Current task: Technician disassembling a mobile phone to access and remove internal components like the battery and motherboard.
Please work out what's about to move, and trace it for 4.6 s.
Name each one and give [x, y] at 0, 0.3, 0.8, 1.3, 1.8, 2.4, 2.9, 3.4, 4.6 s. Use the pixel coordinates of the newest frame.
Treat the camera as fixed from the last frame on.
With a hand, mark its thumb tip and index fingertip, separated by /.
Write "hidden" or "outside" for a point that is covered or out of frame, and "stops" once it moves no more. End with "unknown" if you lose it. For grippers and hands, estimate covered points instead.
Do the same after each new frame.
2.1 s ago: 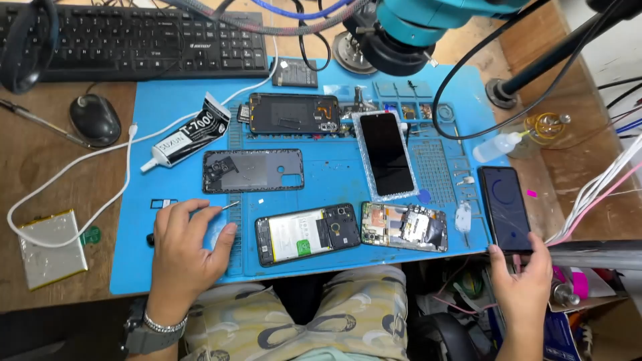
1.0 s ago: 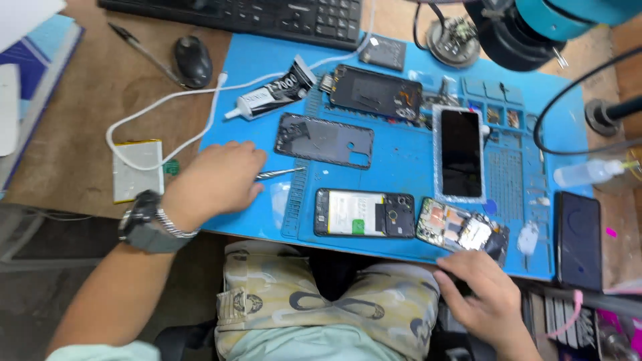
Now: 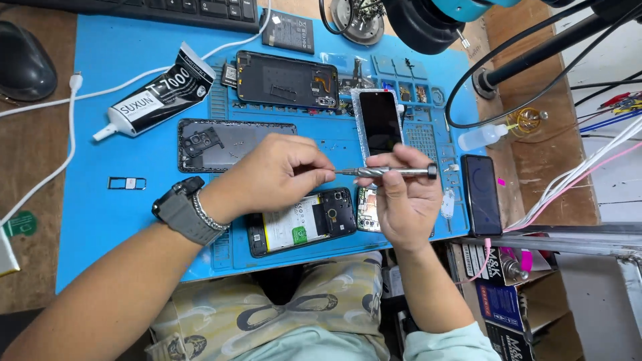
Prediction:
silver precision screwdriver: [389, 172] [369, 168] [396, 205] [358, 224] [300, 207] [457, 193] [431, 165] stops
green-edged phone with screen and white battery: [301, 222] [301, 222] [306, 223] [303, 221] [296, 220] [310, 221] [323, 194] [309, 175] [307, 166]
stripped phone with exposed circuit boards: [373, 210] [373, 210] [373, 210] [373, 210] [373, 210] [373, 210] [373, 210] [394, 213] [389, 216]
left hand: [329, 171]/[334, 177] [325, 182]/[318, 186] [307, 241]/[299, 204] [262, 211]/[267, 186] [247, 228]/[245, 209] [317, 250]/[310, 204] [329, 219]/[322, 171] [310, 204]/[314, 141] [306, 192]/[313, 133]
right hand: [390, 174]/[397, 150] [358, 175]/[411, 140] [384, 214]/[425, 190] [349, 234]/[387, 211] [299, 218]/[325, 186] [451, 198]/[463, 183] [431, 175]/[433, 165] [421, 200]/[415, 187] [398, 245]/[392, 197]

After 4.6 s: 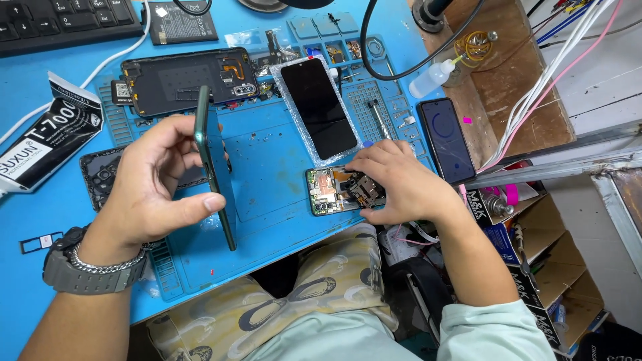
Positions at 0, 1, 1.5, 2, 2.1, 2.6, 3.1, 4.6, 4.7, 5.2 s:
green-edged phone with screen and white battery: [217, 168] [194, 163] [218, 167] [228, 196] [227, 194] [247, 188] [223, 190] [228, 197] [234, 199] [256, 206]
stripped phone with exposed circuit boards: [351, 188] [355, 182] [362, 177] [348, 181] stops
left hand: [220, 199]/[216, 129] [197, 191]/[195, 123] [227, 184]/[209, 119] [234, 228]/[204, 137] [232, 227]/[199, 133] [207, 201]/[186, 120] [198, 190]/[186, 140] [171, 190]/[174, 181] [180, 194]/[178, 189] [202, 210]/[198, 213]
right hand: [365, 216]/[346, 168] [369, 204]/[346, 157] [368, 201]/[354, 147] [236, 256]/[226, 193] [236, 252]/[230, 188] [242, 239]/[253, 165] [231, 236]/[241, 168] [226, 241]/[259, 161] [235, 238]/[266, 162] [269, 233]/[283, 170]

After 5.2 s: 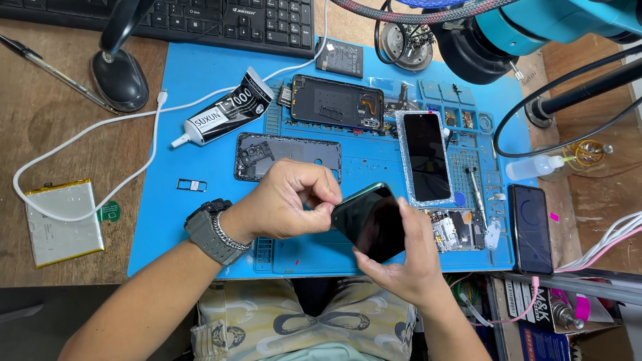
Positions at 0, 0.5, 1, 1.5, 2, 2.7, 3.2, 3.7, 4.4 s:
left hand: [331, 209]/[331, 210] [328, 211]/[353, 208] [334, 226]/[348, 225] [334, 233]/[353, 232] [342, 234]/[356, 233] [337, 235]/[349, 234] [337, 233]/[360, 225] [347, 225]/[365, 219] [371, 210]/[419, 190]
right hand: [357, 250]/[402, 201] [372, 242]/[379, 206] [395, 224]/[384, 201] [410, 209]/[380, 210] [419, 200]/[391, 189] [416, 201]/[382, 189] [405, 213]/[408, 173] [405, 216]/[405, 200] [400, 213]/[394, 171]

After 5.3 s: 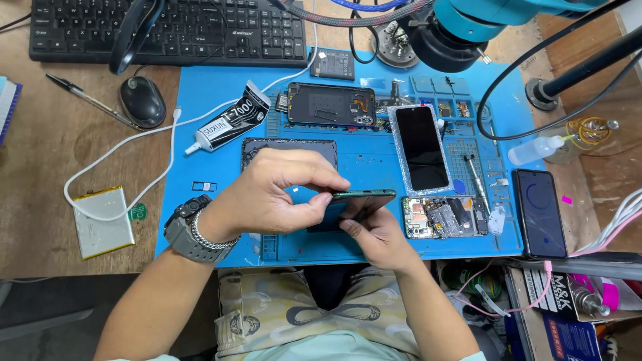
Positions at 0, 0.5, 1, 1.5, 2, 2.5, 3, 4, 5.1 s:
green-edged phone with screen and white battery: [349, 210] [354, 219] [332, 223] [330, 208] [327, 169] [326, 182] [326, 179] [328, 189] [335, 196]
left hand: [327, 194]/[349, 188] [316, 215]/[336, 220] [290, 227]/[302, 233] [297, 205]/[309, 172] [309, 122]/[318, 121] [314, 133]/[321, 136] [315, 133]/[321, 136] [319, 148]/[323, 151] [339, 167]/[337, 170]
right hand: [349, 218]/[348, 218] [360, 222]/[353, 219] [355, 225]/[342, 219] [342, 224]/[331, 203] [371, 218]/[364, 204] [352, 225]/[352, 215] [353, 222]/[359, 212] [353, 221]/[360, 204] [363, 194]/[382, 165]

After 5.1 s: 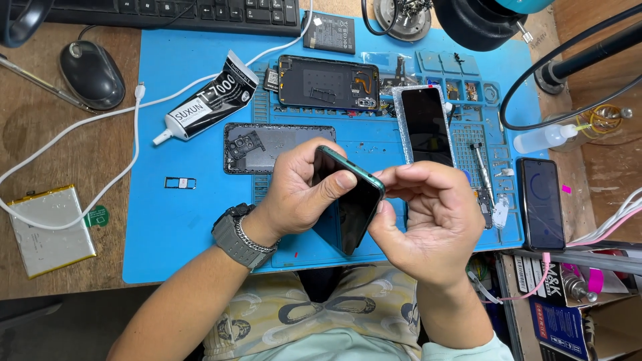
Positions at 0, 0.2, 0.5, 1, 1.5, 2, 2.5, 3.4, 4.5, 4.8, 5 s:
green-edged phone with screen and white battery: [346, 204] [348, 206] [365, 205] [367, 211] [378, 217] [357, 191] [342, 178] [329, 216] stops
left hand: [352, 169]/[347, 171] [352, 182]/[346, 174] [370, 202]/[359, 186] [384, 230]/[376, 205] [396, 240]/[389, 214] [375, 186]/[350, 179] [343, 136]/[327, 154] [280, 209]/[278, 195] [271, 202]/[284, 197] [275, 204]/[290, 195] [277, 206]/[286, 197]
right hand: [379, 201]/[405, 169] [384, 200]/[407, 172] [406, 209]/[412, 191] [408, 218]/[403, 218] [407, 229]/[407, 220] [420, 201]/[439, 174] [329, 217]/[371, 157] [348, 247]/[334, 196] [347, 248]/[338, 212] stops

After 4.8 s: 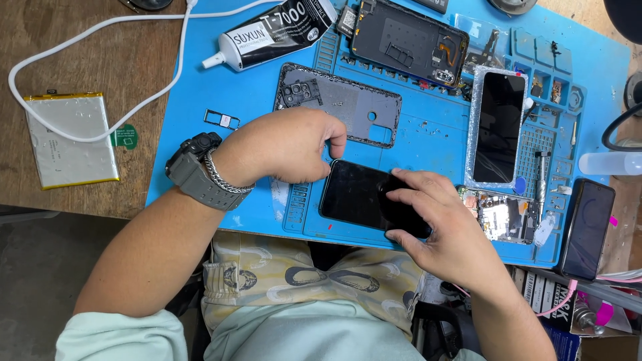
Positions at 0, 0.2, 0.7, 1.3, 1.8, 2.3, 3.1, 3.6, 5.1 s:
green-edged phone with screen and white battery: [376, 200] [376, 199] [374, 200] [376, 202] [370, 199] [379, 205] [397, 207] [465, 201] [385, 255]
dark phone midframe: hidden hidden hidden hidden hidden hidden [334, 188] [384, 204] [384, 204]
left hand: [319, 167]/[336, 161] [321, 170]/[332, 162] [315, 167]/[329, 163] [325, 171]/[339, 164] [317, 196]/[318, 190] [352, 261]/[355, 233] [347, 260]/[341, 228] [347, 257]/[344, 233] [342, 233]/[346, 208]
right hand: [387, 234]/[387, 195] [388, 233]/[389, 197] [387, 232]/[392, 203] [382, 227]/[389, 194] [383, 208]/[382, 177] [384, 191]/[378, 182] [400, 194]/[384, 182] [475, 189]/[442, 174] [428, 283]/[407, 263]

